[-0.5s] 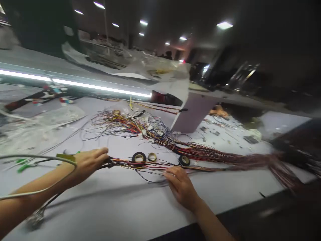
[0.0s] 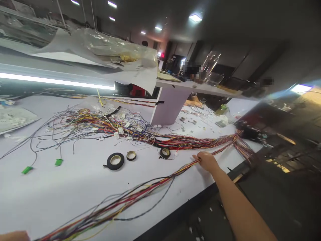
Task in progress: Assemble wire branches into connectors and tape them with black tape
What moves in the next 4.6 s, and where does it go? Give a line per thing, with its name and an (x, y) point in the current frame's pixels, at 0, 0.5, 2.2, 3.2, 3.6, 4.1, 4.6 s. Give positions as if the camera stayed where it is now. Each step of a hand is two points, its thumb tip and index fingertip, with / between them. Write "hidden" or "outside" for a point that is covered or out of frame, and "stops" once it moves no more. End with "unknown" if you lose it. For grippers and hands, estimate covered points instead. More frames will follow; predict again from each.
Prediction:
multicolored wire harness with black taped branches: (120, 199) (95, 223) (126, 209) (126, 208) (103, 225) (147, 199) (102, 224)
large black tape roll: (115, 161) (115, 161) (115, 161) (115, 161) (114, 164) outside outside
right hand: (194, 157)/(195, 160) (115, 207)/(118, 207) outside/(69, 231) outside (116, 173)/(109, 171) (63, 220)/(85, 219) outside

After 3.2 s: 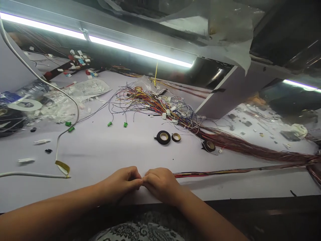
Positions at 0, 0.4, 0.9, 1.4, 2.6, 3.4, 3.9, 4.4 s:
multicolored wire harness with black taped branches: (180, 175) (163, 178) (207, 176) (164, 177) (182, 180) (201, 174) (186, 174) (187, 174)
large black tape roll: (164, 137) (163, 138) (151, 182) (144, 195) (136, 202) (144, 193) (143, 186) (147, 194)
left hand: (142, 182)/(139, 184) (140, 183)/(139, 188) (137, 188)/(144, 167) (141, 177)/(143, 182) (142, 178)/(137, 181) (133, 190)/(142, 181) (136, 193)/(145, 171) (137, 197)/(144, 198)
right hand: (143, 184)/(144, 185) (166, 145)/(161, 141) (148, 163)/(157, 169) (147, 200)/(157, 201) (138, 191)/(135, 192) (147, 185)/(147, 185) (149, 186)/(149, 186) (153, 191)/(150, 191)

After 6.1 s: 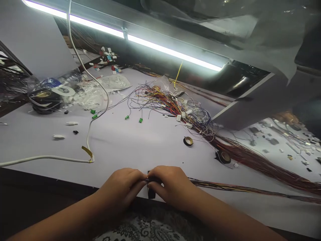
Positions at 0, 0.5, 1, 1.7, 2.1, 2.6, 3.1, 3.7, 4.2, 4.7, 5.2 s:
multicolored wire harness with black taped branches: (195, 182) (194, 183) (180, 197) (185, 185) (171, 186) (166, 192) (164, 186) (152, 195) (148, 198) (148, 191) (170, 208)
large black tape roll: (151, 186) (149, 175) (150, 200) (144, 203) (151, 176) (148, 175) (148, 211) hidden hidden (149, 188) (144, 190)
left hand: (145, 183)/(147, 184) (149, 182)/(144, 190) unknown
right hand: (150, 187)/(149, 182) (144, 191)/(151, 189) (157, 197)/(142, 190) (143, 190)/(140, 192) (163, 175)/(156, 169) (145, 172)/(141, 172) (156, 193)/(146, 185) (155, 202)/(144, 190) (154, 208)/(139, 197) (161, 202)/(146, 199) (144, 193)/(135, 185)

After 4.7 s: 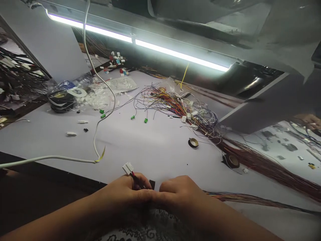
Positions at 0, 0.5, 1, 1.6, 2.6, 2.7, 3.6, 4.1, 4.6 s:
multicolored wire harness with black taped branches: (150, 189) (172, 207) (168, 196) (203, 192) (207, 196) (187, 188) (174, 193) (158, 183) (160, 182)
large black tape roll: (151, 186) (147, 188) (155, 171) hidden (151, 200) (151, 195) (150, 173) (134, 164) (140, 183)
left hand: (151, 192)/(148, 191) (149, 214)/(149, 200) (147, 191)/(144, 192) (149, 186)/(146, 182) (146, 175)/(150, 176) (149, 176)/(153, 175) (146, 185)/(146, 194) (143, 182)/(143, 191) (146, 184)/(151, 189)
right hand: (163, 200)/(148, 196) (147, 191)/(138, 182) (145, 168)/(152, 175) (158, 187)/(148, 186) (149, 188)/(144, 185) (150, 196)/(145, 197) (154, 186)/(147, 177) (137, 164)/(140, 162) (150, 166)/(148, 166)

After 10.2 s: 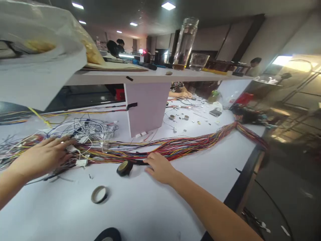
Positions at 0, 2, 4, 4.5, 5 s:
multicolored wire bundle with loose ends: (143, 161) (125, 157) hidden hidden (139, 230)
left hand: (79, 154)/(78, 144) (66, 164)/(70, 163) unknown
right hand: (144, 170)/(144, 163) (105, 129)/(112, 123) unknown

